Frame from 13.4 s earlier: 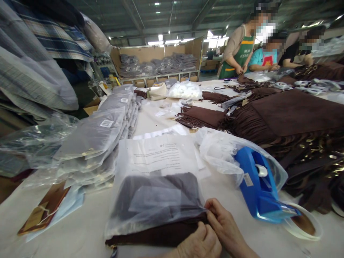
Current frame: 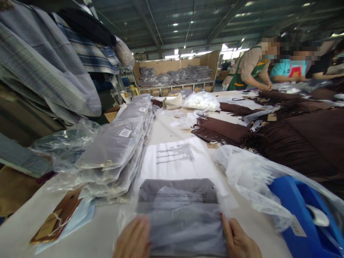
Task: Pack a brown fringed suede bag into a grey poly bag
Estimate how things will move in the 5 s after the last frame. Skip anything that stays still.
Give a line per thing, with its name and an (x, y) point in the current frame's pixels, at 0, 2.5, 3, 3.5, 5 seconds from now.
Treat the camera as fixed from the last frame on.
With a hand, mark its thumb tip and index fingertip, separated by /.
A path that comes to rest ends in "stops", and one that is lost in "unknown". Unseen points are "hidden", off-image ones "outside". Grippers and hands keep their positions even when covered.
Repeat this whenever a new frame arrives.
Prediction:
left hand: (144, 237)/(152, 222) (176, 218)/(184, 201) (176, 222)/(183, 201) (177, 224)/(183, 201) unknown
right hand: (225, 227)/(221, 226) (224, 233)/(229, 247) (203, 198)/(205, 202) (193, 229)/(191, 208) unknown

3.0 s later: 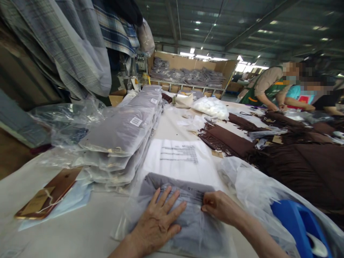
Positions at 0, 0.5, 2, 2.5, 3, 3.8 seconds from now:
brown fringed suede bag: (180, 211) (178, 210) hidden (176, 213) (173, 207) (160, 212)
translucent grey poly bag: (179, 214) (177, 213) hidden (176, 215) (172, 210) (160, 215)
right hand: (205, 205)/(207, 209) (192, 235)/(194, 214) unknown

